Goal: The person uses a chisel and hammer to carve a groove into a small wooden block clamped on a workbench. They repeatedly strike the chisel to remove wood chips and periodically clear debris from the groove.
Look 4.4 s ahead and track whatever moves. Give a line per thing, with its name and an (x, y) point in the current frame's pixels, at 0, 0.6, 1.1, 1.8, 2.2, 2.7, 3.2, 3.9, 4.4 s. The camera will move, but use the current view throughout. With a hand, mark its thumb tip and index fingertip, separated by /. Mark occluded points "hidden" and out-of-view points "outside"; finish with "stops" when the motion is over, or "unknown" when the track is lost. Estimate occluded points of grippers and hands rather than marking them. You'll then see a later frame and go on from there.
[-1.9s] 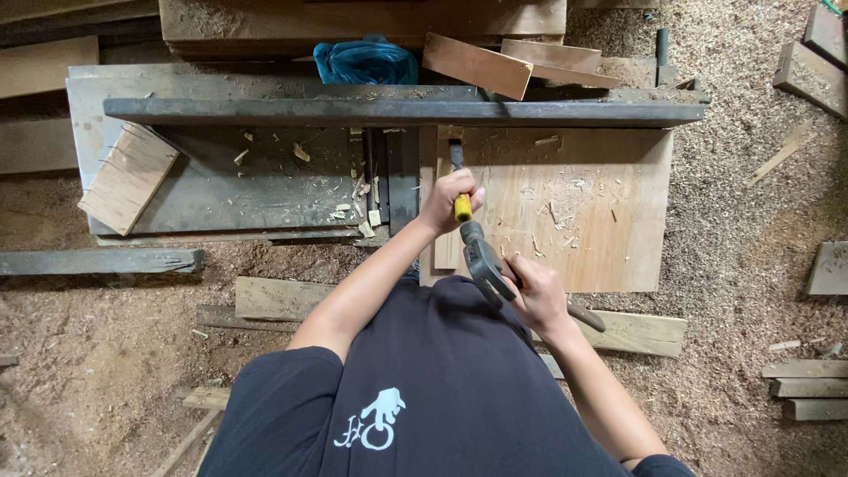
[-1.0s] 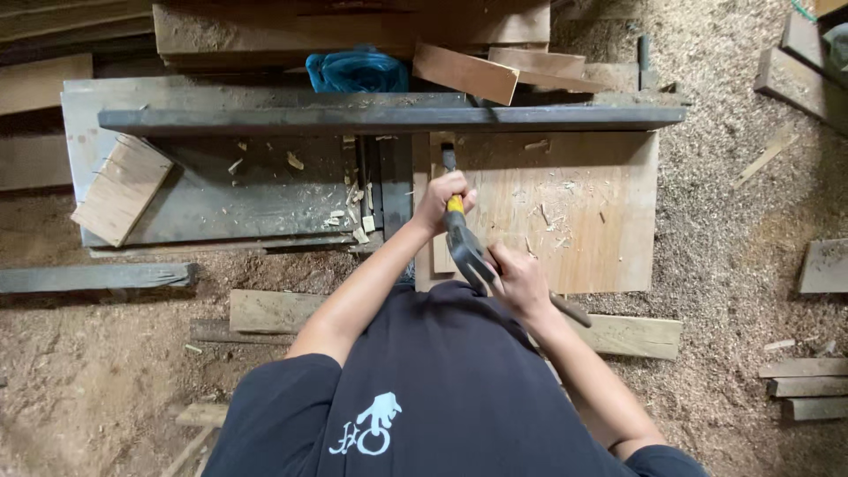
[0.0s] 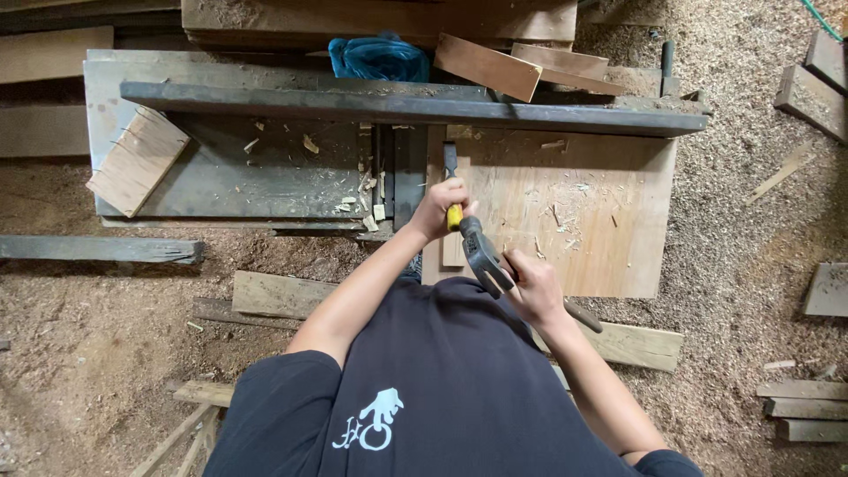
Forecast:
left hand: (474, 205)/(461, 207) (479, 192)/(464, 196) (480, 194)/(465, 196) (463, 231)/(464, 223) (476, 227)/(474, 220) (483, 200)/(472, 203) stops

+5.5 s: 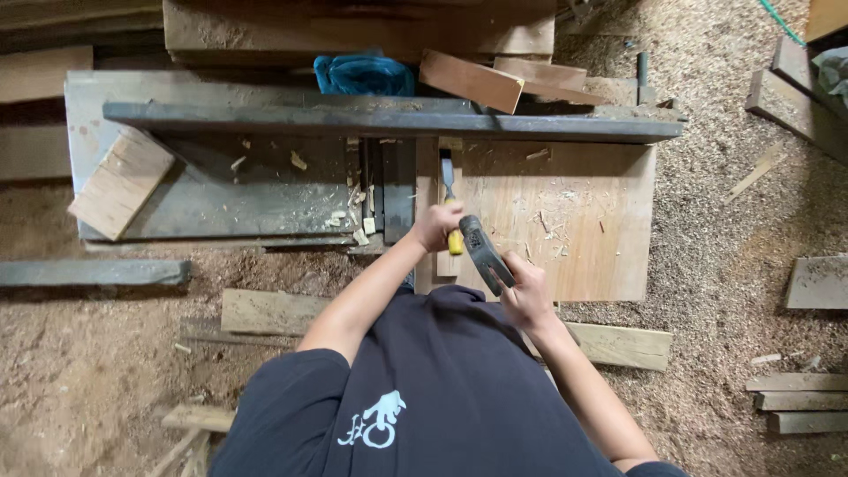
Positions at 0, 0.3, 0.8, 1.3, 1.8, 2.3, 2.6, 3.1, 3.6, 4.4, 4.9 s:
yellow-handled chisel: (450, 203) (443, 206) (447, 200) (449, 196) (450, 193) (445, 205) (445, 191) (437, 195) (441, 190) (421, 232) (378, 244)
claw hammer with wooden handle: (505, 272) (512, 282) (502, 281) (502, 289) (499, 286) (509, 275) (511, 273) (499, 273) (501, 269) (526, 240) (526, 240)
narrow pale wooden block: (449, 208) (449, 208) (449, 208) (449, 208) (449, 208) (449, 208) (449, 208) (449, 208) (449, 208) (449, 208) (454, 253)
left hand: (462, 233)/(466, 226) (454, 244)/(447, 234) (465, 217)/(456, 219) (469, 211)/(459, 211) (469, 207)/(459, 207) (450, 240)/(456, 232) (462, 215)/(453, 214) (459, 211)/(446, 212) (460, 208)/(450, 208) (440, 237)/(431, 239) (398, 237)/(391, 245)
right hand: (492, 269)/(499, 265) (501, 279)/(504, 272) (487, 278)/(495, 270) (487, 285)/(491, 277) (481, 283)/(487, 272) (494, 268)/(500, 267) (497, 273)/(501, 267) (487, 272)/(492, 269) (484, 269)/(490, 268) (463, 227)/(483, 230) (469, 292)/(490, 267)

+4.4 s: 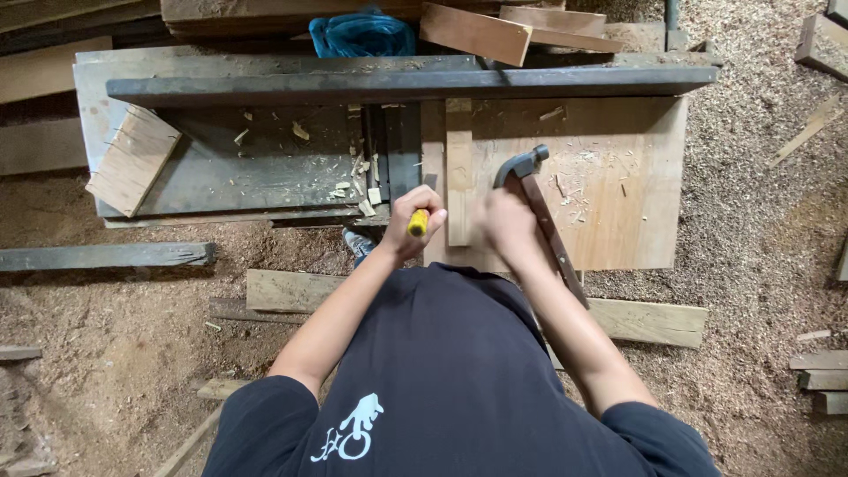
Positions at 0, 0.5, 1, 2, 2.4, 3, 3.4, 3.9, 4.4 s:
yellow-handled chisel: (423, 208) (378, 222) (399, 218) (411, 233) (416, 232) (414, 225) (419, 223) (413, 226) (403, 216)
narrow pale wooden block: (460, 174) (459, 229) (470, 226) (480, 239) (481, 240) (483, 241) (484, 243) (479, 229) (464, 206)
left hand: (442, 213)/(433, 215) (398, 215)/(391, 223) (408, 215)/(406, 225) (426, 247)/(411, 246) (434, 245)/(420, 245) (432, 239)/(416, 236) (437, 235)/(421, 233) (428, 241)/(416, 239) (421, 227)/(407, 230)
right hand: (476, 199)/(498, 202) (482, 268)/(506, 241) (493, 268)/(515, 256) (484, 267)/(487, 231) (485, 267)/(486, 232) (485, 266)/(488, 231) (481, 265)/(485, 228) (481, 257)/(495, 224) (463, 233)/(486, 214)

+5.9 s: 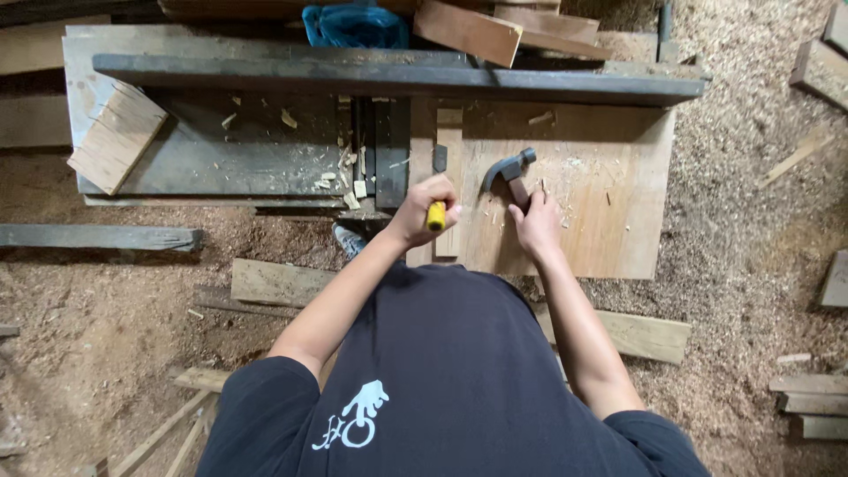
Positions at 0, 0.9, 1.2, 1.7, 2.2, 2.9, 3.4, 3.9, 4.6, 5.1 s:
yellow-handled chisel: (437, 189) (439, 178) (439, 178) (449, 177) (453, 167) (456, 162) (450, 159) (448, 155) (451, 164) (443, 173)
claw hammer with wooden handle: (526, 205) (527, 234) (523, 248) (514, 260) (513, 250) (517, 250) (504, 250) (493, 258) (493, 258) (504, 252)
left hand: (456, 210)/(445, 208) (460, 196)/(450, 195) (466, 194)/(450, 195) (479, 191)/(464, 195) (481, 184)/(466, 186) (486, 176)/(467, 178) (475, 170)/(461, 177) (472, 162)/(457, 169) (475, 180)/(459, 184) (466, 193)/(459, 195)
right hand: (512, 207)/(533, 198) (507, 229)/(512, 236) (500, 242)/(509, 246) (497, 251)/(504, 251) (494, 248)/(501, 247) (497, 247)/(500, 245) (489, 255)/(508, 257) (468, 249)/(479, 243) (482, 258)/(494, 256) (492, 251)/(508, 255)

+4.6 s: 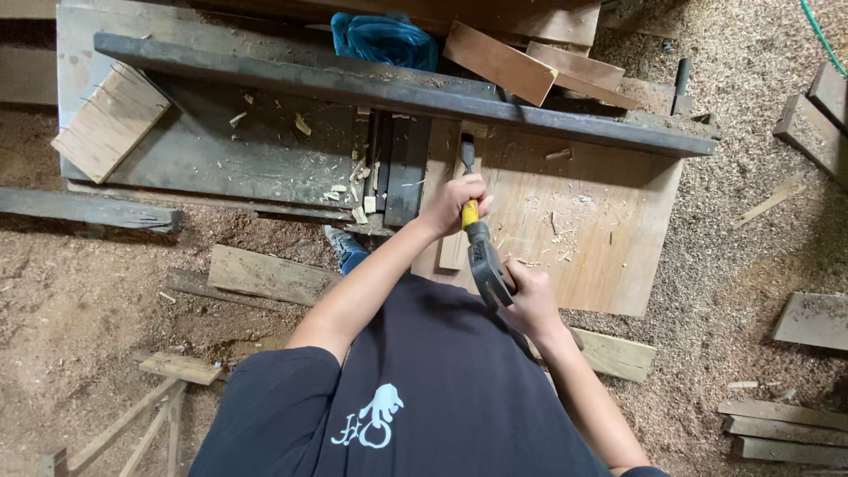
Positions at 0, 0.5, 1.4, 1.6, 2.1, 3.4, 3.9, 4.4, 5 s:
yellow-handled chisel: (469, 183) (460, 190) (461, 185) (463, 186) (461, 183) (461, 201) (457, 190) (466, 187) (468, 178)
claw hammer with wooden handle: (507, 284) (517, 276) (499, 286) (497, 278) (491, 296) (508, 285) (515, 281) (519, 281) (512, 282)
left hand: (491, 201)/(474, 204) (480, 213)/(473, 214) (481, 200)/(468, 204) (483, 203)/(468, 206) (484, 196)/(469, 199) (473, 227)/(473, 222) (476, 215)/(460, 210) (472, 210)/(482, 203) (477, 202)/(478, 192)
right hand: (492, 280)/(504, 279) (501, 273)/(515, 279) (483, 292)/(493, 276) (485, 280)/(496, 273) (476, 309)/(488, 288) (496, 282)/(511, 277) (507, 274)/(520, 275) (514, 278)/(520, 278) (507, 280)/(507, 269)

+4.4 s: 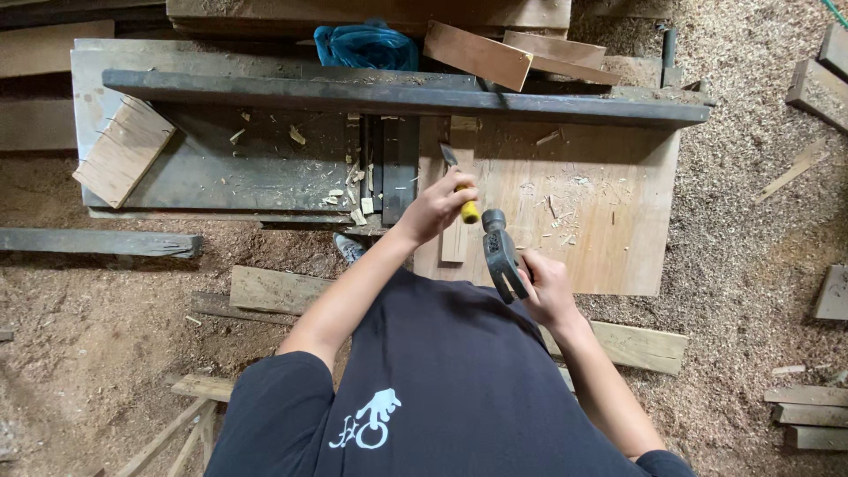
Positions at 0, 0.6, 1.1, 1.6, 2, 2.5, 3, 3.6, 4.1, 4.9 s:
yellow-handled chisel: (458, 183) (459, 174) (461, 178) (462, 173) (459, 172) (457, 167) (458, 177) (456, 167) (457, 161) (462, 167)
claw hammer with wooden handle: (519, 270) (512, 272) (509, 276) (506, 274) (509, 274) (504, 276) (504, 276) (498, 259) stops
left hand: (467, 204)/(475, 196) (471, 196)/(470, 186) (477, 203)/(475, 192) (478, 195)/(476, 186) (474, 191)/(472, 183) (475, 180)/(474, 178) (470, 197)/(470, 191) (470, 182)/(469, 173) (473, 188)/(472, 178) (473, 192)/(472, 184)
right hand: (514, 267)/(521, 267) (507, 270)/(507, 260) (498, 272)/(504, 263) (498, 273)/(502, 263) (500, 272)/(504, 262) (494, 273)/(500, 264) (493, 276)/(500, 265) (489, 252)/(497, 253) (488, 262)/(502, 260) (484, 260)/(500, 259)

